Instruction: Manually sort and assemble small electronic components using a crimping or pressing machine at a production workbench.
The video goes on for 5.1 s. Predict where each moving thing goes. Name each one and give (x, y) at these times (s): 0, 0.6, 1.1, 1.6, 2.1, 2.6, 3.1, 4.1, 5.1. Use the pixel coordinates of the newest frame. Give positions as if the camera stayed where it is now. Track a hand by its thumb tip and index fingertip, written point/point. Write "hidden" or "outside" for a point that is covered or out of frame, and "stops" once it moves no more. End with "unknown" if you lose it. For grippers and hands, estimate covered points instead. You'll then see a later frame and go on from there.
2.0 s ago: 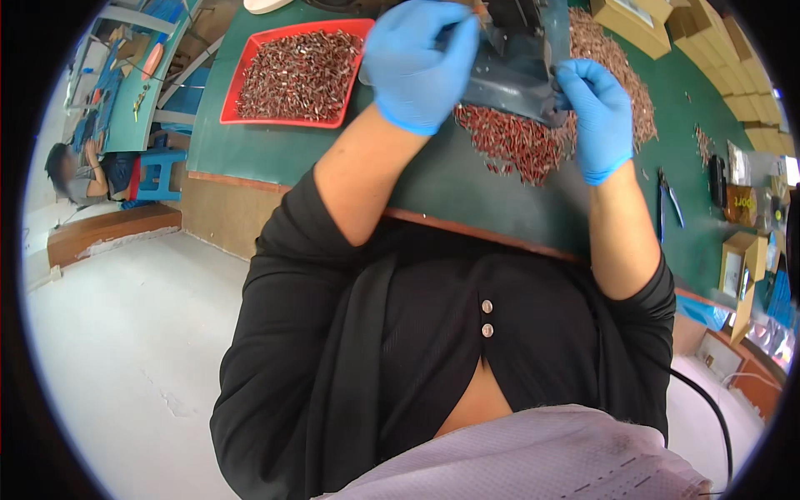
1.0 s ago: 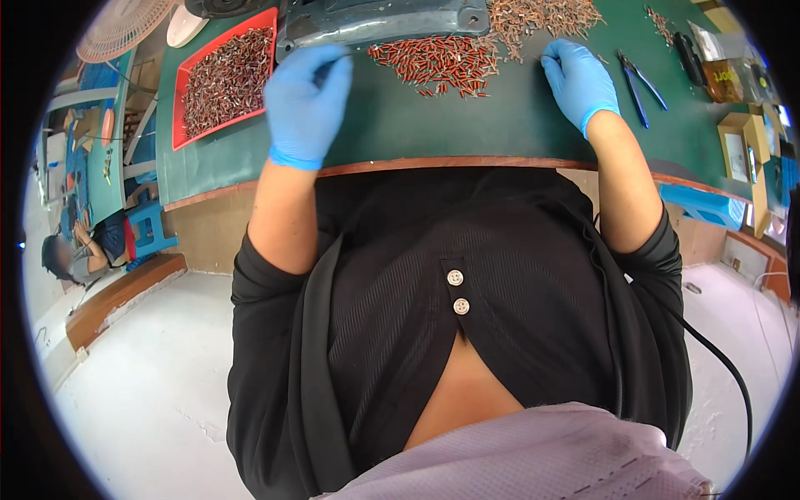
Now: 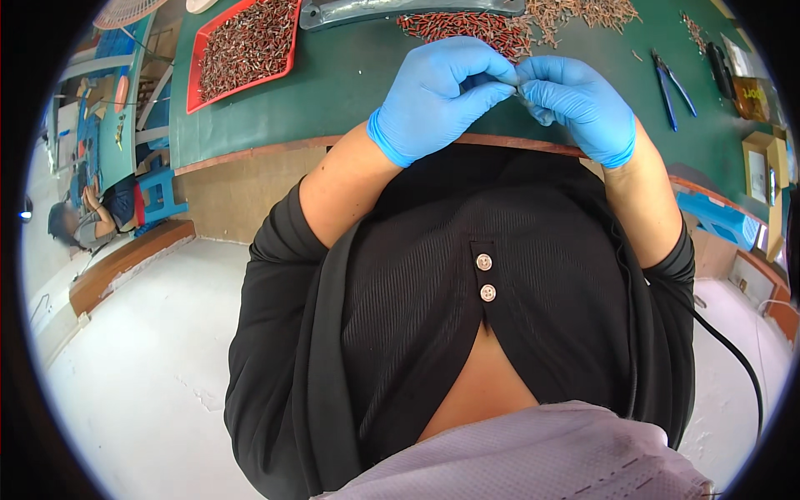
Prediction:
small copper pin: (518, 85) (514, 76) (526, 69) (505, 62) (500, 68) (485, 37) outside outside outside
small red sleeve: hidden hidden hidden (497, 63) (493, 74) (478, 41) outside hidden outside
left hand: (505, 97)/(514, 79) (418, 45)/(416, 42) (450, 62)/(447, 60) (489, 64)/(492, 57) (482, 82)/(492, 65) (471, 55)/(468, 41) outside unknown
right hand: (525, 93)/(509, 86) (527, 79)/(525, 73) (537, 75)/(537, 70) (520, 62)/(513, 52) (512, 72)/(506, 67) (493, 29)/(490, 22) outside outside outside

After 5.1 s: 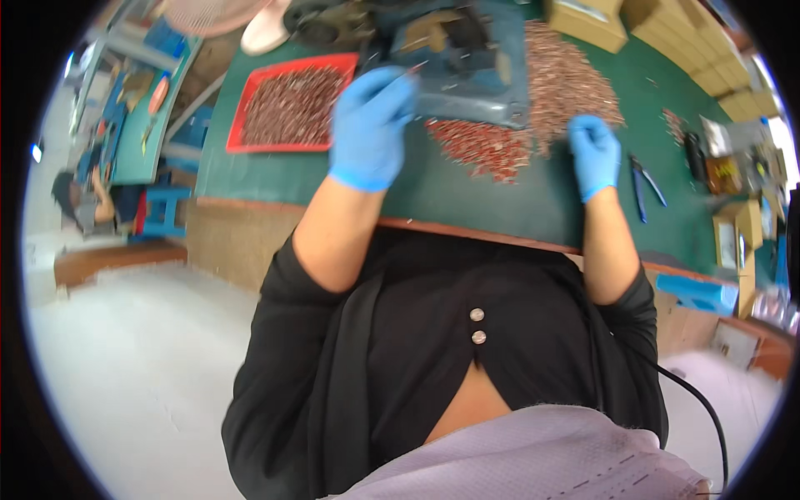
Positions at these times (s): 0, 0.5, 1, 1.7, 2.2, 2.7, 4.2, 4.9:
left hand: (404, 81)/(409, 82) (351, 142)/(349, 136) (347, 156)/(343, 150) (343, 169)/(341, 163) (347, 165)/(346, 160) (345, 163)/(345, 158) (331, 165)/(332, 159) (329, 165)/(330, 160)
right hand: (572, 124)/(569, 125) (585, 133)/(585, 128) (591, 151)/(591, 139) (584, 164)/(584, 143) (593, 157)/(588, 150) (592, 150)/(588, 138) (567, 160)/(566, 146) (575, 147)/(573, 139)

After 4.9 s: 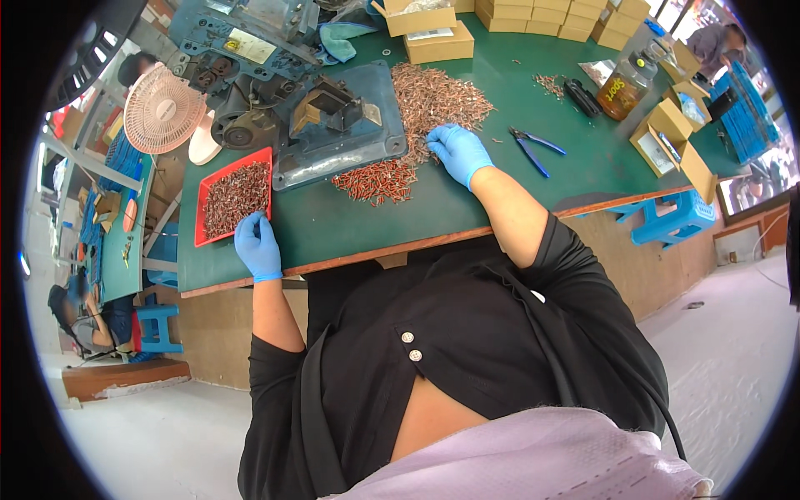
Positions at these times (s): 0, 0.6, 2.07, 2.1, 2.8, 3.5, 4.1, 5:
left hand: (261, 218)/(261, 214) (261, 215)/(260, 211) (269, 204)/(269, 199) (269, 203)/(269, 199) (267, 205)/(266, 199) stops
right hand: (432, 145)/(431, 140) (438, 140)/(431, 134) (453, 128)/(445, 125) (453, 127)/(445, 125) (451, 129)/(442, 128) (450, 130)/(443, 128) (445, 135)/(437, 132) (439, 128)/(435, 123)

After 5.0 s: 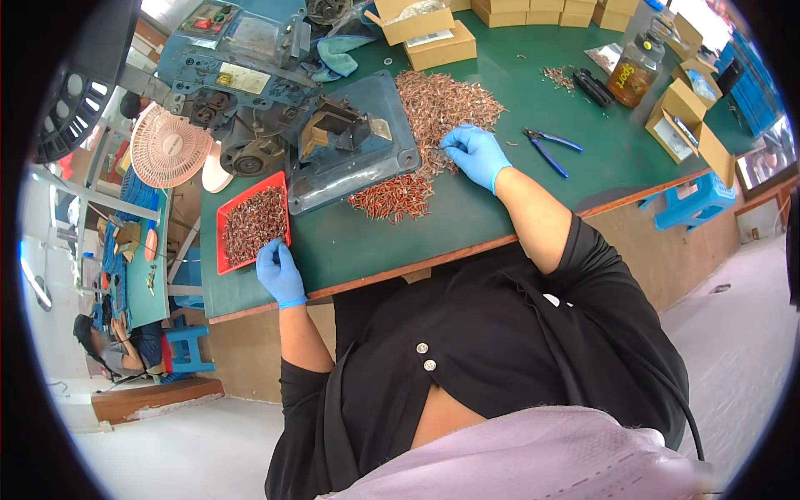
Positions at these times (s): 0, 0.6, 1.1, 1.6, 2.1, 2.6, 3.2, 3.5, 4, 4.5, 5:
small copper pin: hidden (382, 250) (356, 349) (347, 347) (365, 326) (414, 232) (421, 222) (418, 224) (390, 246) (364, 234) (324, 135)
small red sleeve: hidden hidden hidden hidden hidden hidden hidden (389, 232) (389, 249) (360, 239) (298, 136)
left hand: (281, 245)/(281, 240) (335, 282)/(317, 264) (352, 356)/(352, 346) (326, 358)/(323, 345) (361, 330)/(361, 326) (382, 246)/(375, 247) (389, 231)/(386, 229) (386, 237)/(382, 232) (387, 257)/(383, 251) (359, 246)/(358, 241) (298, 140)/(295, 141)
right hand: (449, 149)/(444, 144) (393, 250)/(384, 244) (366, 351)/(359, 343) (355, 352)/(352, 349) (369, 326)/(364, 325) (418, 236)/(415, 232) (427, 222)/(424, 217) (424, 226)/(419, 220) (393, 243)/(393, 240) (368, 230)/(370, 227) (327, 141)/(332, 135)

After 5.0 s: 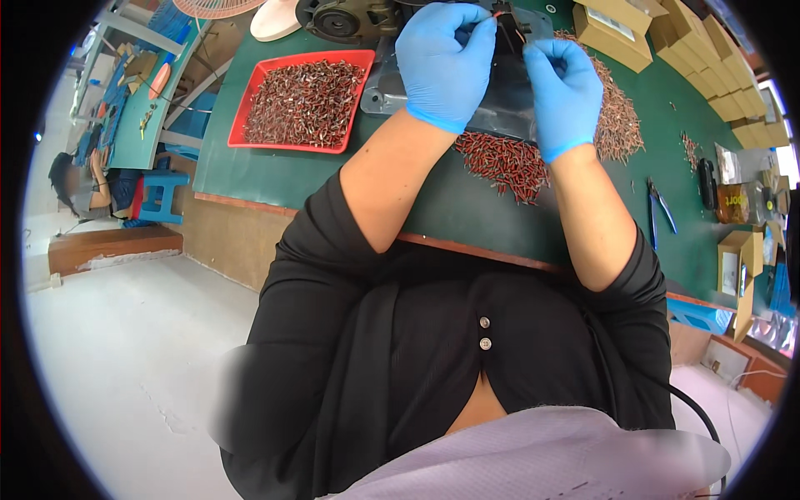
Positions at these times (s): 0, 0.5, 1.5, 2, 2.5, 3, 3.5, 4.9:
small copper pin: (521, 37) (494, 4) (479, 8) hidden hidden hidden hidden hidden
small red sleeve: (499, 15) outside (472, 8) hidden hidden hidden hidden hidden
small copper pin: hidden hidden hidden hidden hidden hidden (596, 203) (536, 219)
left hand: (492, 19)/(489, 17) outside (471, 16)/(466, 15) (345, 118)/(338, 111) (472, 188)/(472, 179) unknown
right hand: (526, 50)/(531, 46) (498, 11)/(505, 17) (508, 55)/(512, 49) (617, 194)/(618, 186) (601, 186)/(605, 178) (598, 188)/(602, 180) (602, 210)/(599, 198) (542, 226)/(540, 221)

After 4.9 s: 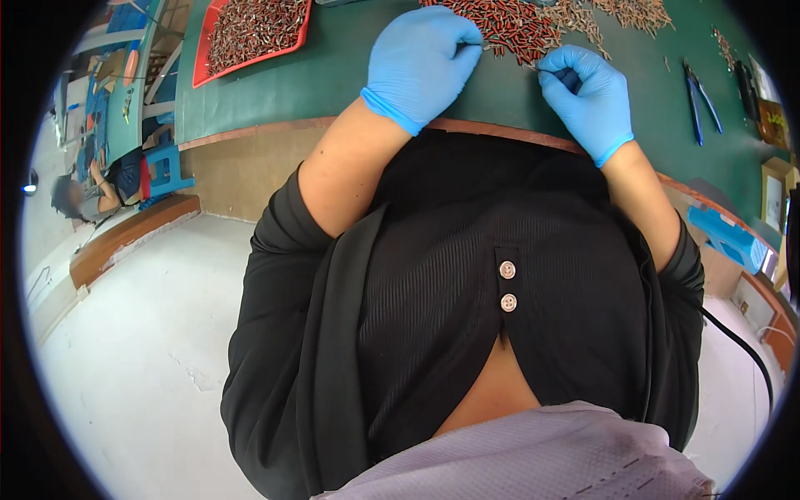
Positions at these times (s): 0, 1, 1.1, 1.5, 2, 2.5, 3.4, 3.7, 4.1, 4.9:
small copper pin: (534, 67) (547, 63) (547, 63) (535, 69) (538, 82) (527, 52) hidden hidden hidden hidden
small red sleeve: hidden hidden hidden (519, 37) (532, 80) (520, 60) hidden hidden hidden hidden
left hand: (504, 38)/(498, 35) (502, 28)/(495, 28) (501, 27)/(496, 29) (509, 38)/(510, 33) (521, 64)/(531, 70) (510, 72)/(506, 57) unknown
right hand: (544, 77)/(540, 69) (558, 70)/(558, 63) (559, 70)/(559, 63) (555, 78)/(549, 66) (549, 91)/(551, 79) (535, 62)/(533, 46) unknown

